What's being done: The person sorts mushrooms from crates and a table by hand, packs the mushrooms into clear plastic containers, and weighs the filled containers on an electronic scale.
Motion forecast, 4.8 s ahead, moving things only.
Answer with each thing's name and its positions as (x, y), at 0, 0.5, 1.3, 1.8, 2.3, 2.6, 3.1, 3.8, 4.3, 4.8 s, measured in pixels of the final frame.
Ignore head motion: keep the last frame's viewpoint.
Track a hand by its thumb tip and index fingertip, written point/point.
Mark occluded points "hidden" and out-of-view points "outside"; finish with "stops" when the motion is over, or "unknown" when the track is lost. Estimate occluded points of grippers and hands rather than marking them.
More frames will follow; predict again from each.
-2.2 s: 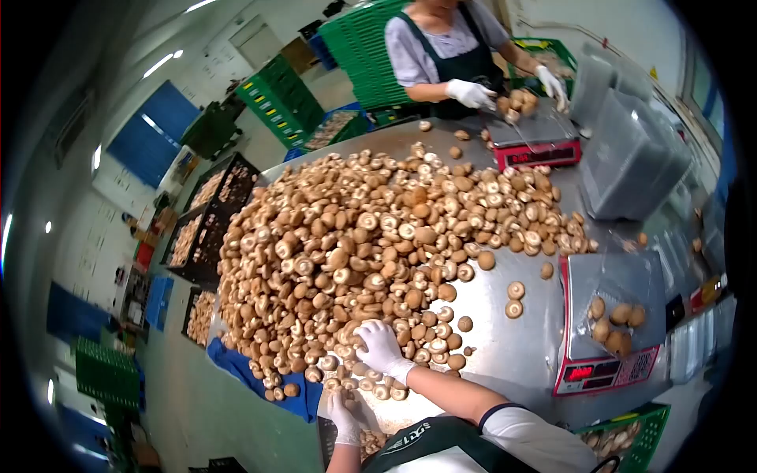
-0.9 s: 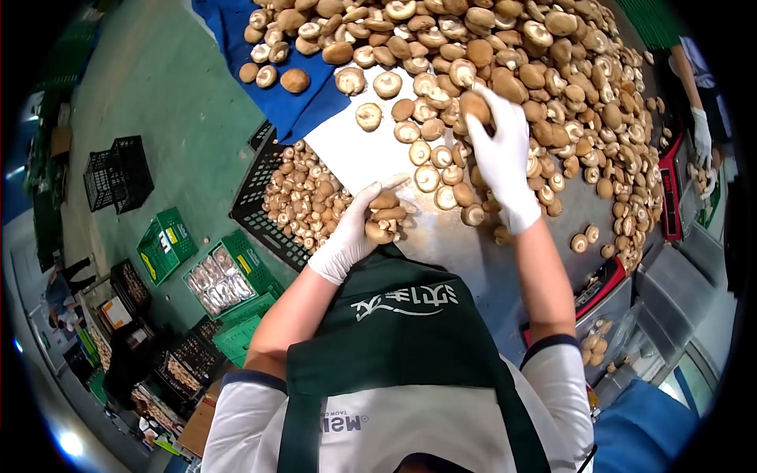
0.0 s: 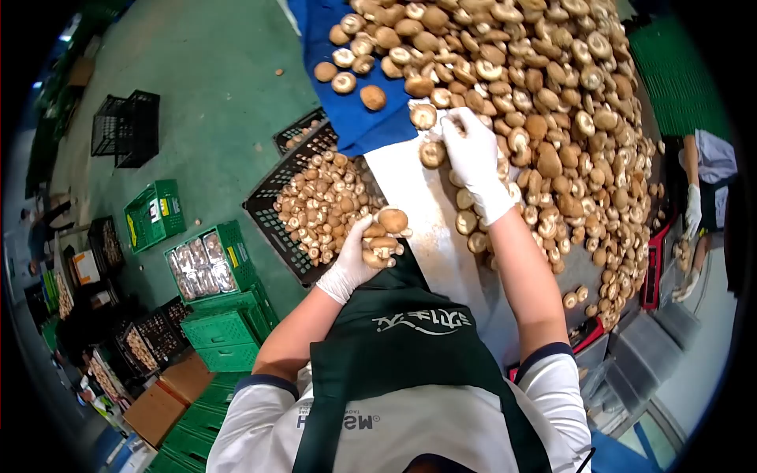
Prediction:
handful of brown mushrooms: (384, 239) (351, 247) (331, 270) (360, 303) (391, 286) (398, 285) (401, 294) (389, 293) (344, 283) (343, 271)
tiny brown mushroom: (540, 287) (540, 287) (540, 287) (540, 287) (540, 287) (540, 287) (544, 289) (521, 261) (331, 243) (191, 210)
left hand: (368, 214)/(397, 218) (335, 225)/(362, 239) (311, 254)/(336, 256) (367, 288)/(379, 275) (399, 302)/(402, 269) (405, 298)/(408, 271) (407, 286)/(414, 261) (392, 290)/(399, 253) (337, 278)/(344, 245) (334, 262)/(339, 235)
right hand: (443, 122)/(448, 119) (421, 118)/(428, 100) (340, 165)/(341, 145) (371, 284)/(374, 270) (392, 290)/(409, 258) (405, 288)/(420, 259) (536, 298)/(546, 290) (520, 278)/(529, 267) (318, 287)/(318, 269) (185, 271)/(183, 248)

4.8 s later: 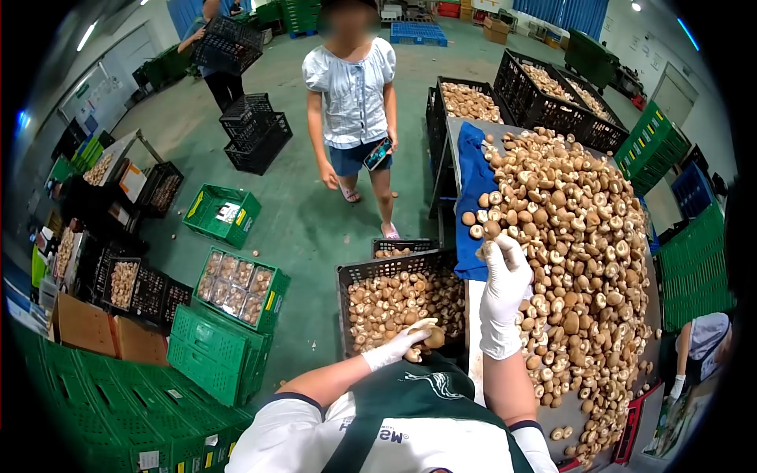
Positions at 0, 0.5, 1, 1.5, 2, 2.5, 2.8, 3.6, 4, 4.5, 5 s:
handful of brown mushrooms: (426, 342) (426, 341) (418, 341) (415, 343) (432, 349) (439, 353) (442, 356) (459, 350) (477, 359) (476, 359) (470, 353)
tiny brown mushroom: (491, 231) (475, 204) (463, 207) hidden hidden hidden hidden hidden hidden hidden hidden
left hand: (428, 330)/(434, 318) (430, 328)/(438, 319) (418, 329)/(426, 322) (414, 331)/(423, 323) (435, 335)/(442, 329) (442, 337)/(450, 335) (445, 339)/(453, 339) (465, 327)/(473, 340) (489, 337)/(491, 347) (485, 337)/(487, 345) (478, 334)/(481, 339)
right hand: (487, 244)/(485, 238) (474, 219)/(472, 209) (460, 213)/(455, 208) (465, 221)/(457, 208) (513, 366)/(523, 353) (533, 390)/(547, 382) (536, 405)/(549, 396) (517, 423)/(537, 422) (520, 425)/(538, 419) (531, 371)/(540, 364) (535, 333)/(541, 327)

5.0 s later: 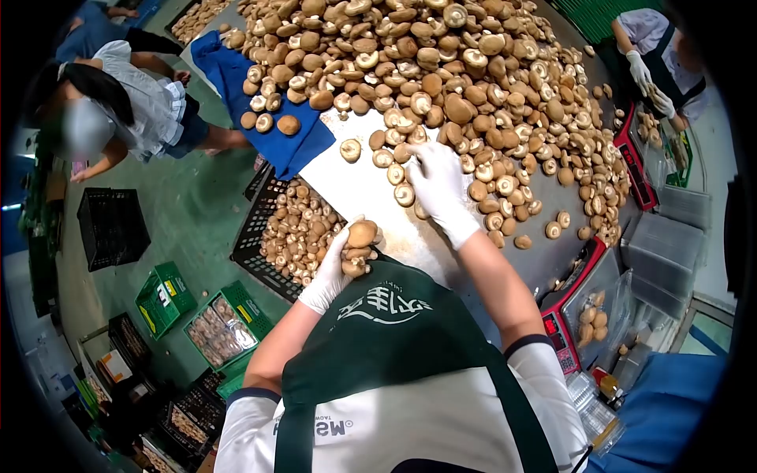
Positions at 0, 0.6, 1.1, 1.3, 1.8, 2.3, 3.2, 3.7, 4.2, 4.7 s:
handful of brown mushrooms: (360, 247) (356, 243) (348, 244) (354, 241) (349, 241) (367, 242) (606, 324) (599, 314) stops
small bunch of brown mushrooms: hidden (424, 160) (390, 168) (425, 156) (427, 161) (430, 220) (602, 339) stops
left hand: (344, 226)/(362, 219) (339, 222)/(357, 215) (329, 221)/(351, 215) (337, 219)/(357, 212) (324, 217)/(355, 215) (342, 209)/(384, 215) (600, 341)/(627, 326) (589, 331)/(617, 298) (592, 306)/(604, 295) (600, 311)/(611, 291)
right hand: (411, 166)/(413, 152) (432, 162)/(430, 149) (384, 161)/(380, 153) (414, 152)/(411, 143) (419, 150)/(418, 141) (442, 205)/(423, 188) (602, 345)/(625, 333) (615, 357)/(626, 348) (624, 345)/(633, 338) (623, 339)/(627, 333)

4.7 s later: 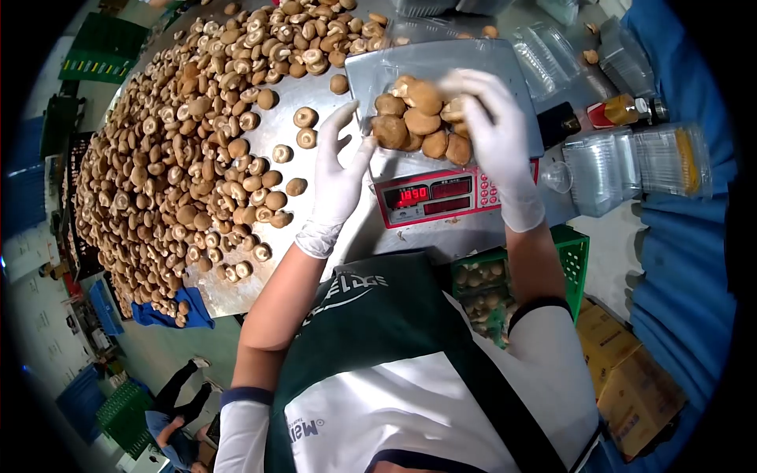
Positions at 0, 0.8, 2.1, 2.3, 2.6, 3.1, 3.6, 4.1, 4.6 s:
clear plastic container of mushrooms: (423, 116) (423, 116) (427, 122) (426, 125) (426, 125) (428, 127) (527, 354) (510, 329) hidden
left hand: (372, 140)/(354, 107) (400, 145)/(390, 109) (386, 179)/(386, 174) (327, 191)/(339, 188) (244, 168)/(262, 158) (460, 148)/(469, 93) (511, 331)/(521, 309) (530, 295)/(522, 289) (320, 277)/(336, 263)
right hand: (463, 98)/(449, 87) (544, 134)/(535, 116) (502, 148)/(514, 120) (544, 175)/(548, 156) (562, 220)/(563, 204) (464, 207)/(473, 185) (540, 378)/(546, 372) (534, 339)/(537, 344) (573, 97)/(573, 83)

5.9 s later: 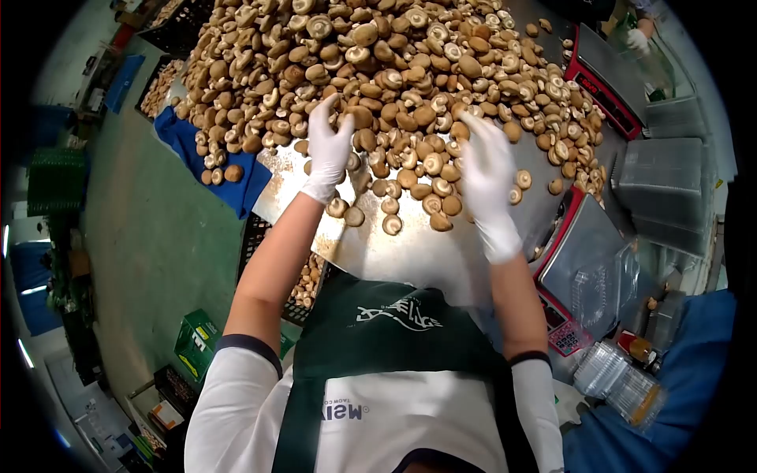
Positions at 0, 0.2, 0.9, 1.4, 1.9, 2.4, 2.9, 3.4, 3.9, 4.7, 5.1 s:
handful of shiitake mushrooms: hidden hidden (373, 140) (326, 154) (273, 249) (273, 207) (276, 134) (295, 274) hidden hidden hidden
bunch of shiitake mushrooms: hidden hidden hidden hidden hidden hidden (345, 126) (360, 164) (317, 211) (281, 190) (227, 176)
left hand: (351, 115)/(334, 96) (385, 137)/(362, 103) (385, 156)/(367, 121) (304, 145)/(341, 140) (260, 248)/(275, 236) (269, 196)/(280, 191) (280, 130)/(282, 119) (298, 267)/(298, 270) (306, 266)/(307, 269) (211, 201)/(200, 196) (219, 179)/(203, 171)
right hand: (467, 144)/(465, 115) (401, 128)/(395, 111) (392, 115)/(390, 97) (380, 142)/(381, 125) (289, 232)/(283, 216) (388, 153)/(386, 144) (348, 132)/(344, 115) (358, 156)/(365, 146) (314, 214)/(318, 200) (277, 179)/(279, 179) (225, 183)/(223, 166)

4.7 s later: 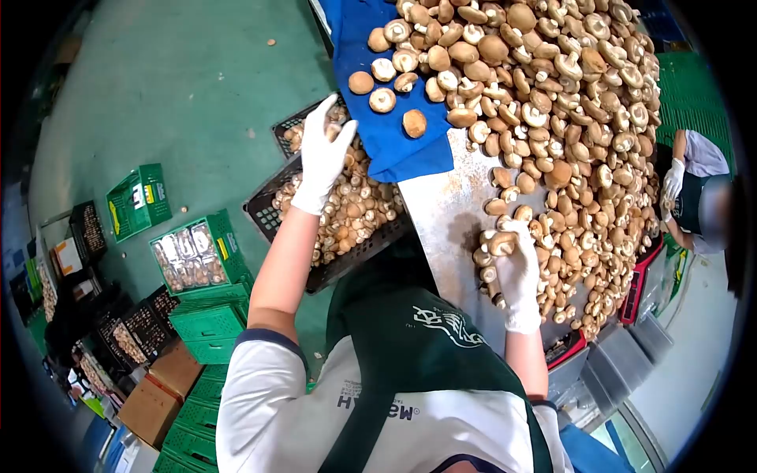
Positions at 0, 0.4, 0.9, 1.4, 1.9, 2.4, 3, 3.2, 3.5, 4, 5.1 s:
bunch of shiitake mushrooms: (502, 244) (412, 124) (407, 91) (498, 161) (464, 226) (453, 223) (492, 185) (477, 198) (502, 292) (527, 274) (548, 286)
left hand: (354, 125)/(336, 101) (391, 111)/(373, 78) (397, 132)/(378, 102) (443, 149)/(443, 114) (465, 218)/(465, 194) (465, 216)/(465, 201) (502, 179)/(499, 170) (484, 174)/(485, 179) (503, 271)/(497, 268) (543, 267)/(537, 254) (563, 281)/(557, 272)
right hand: (512, 236)/(500, 224) (403, 130)/(413, 105) (403, 103)/(403, 71) (497, 153)/(503, 132) (467, 234)/(468, 205) (549, 231)/(555, 209) (574, 273)/(578, 260) (578, 281)/(583, 267) (508, 307)/(520, 287) (546, 321)/(554, 312) (571, 292)/(581, 284)

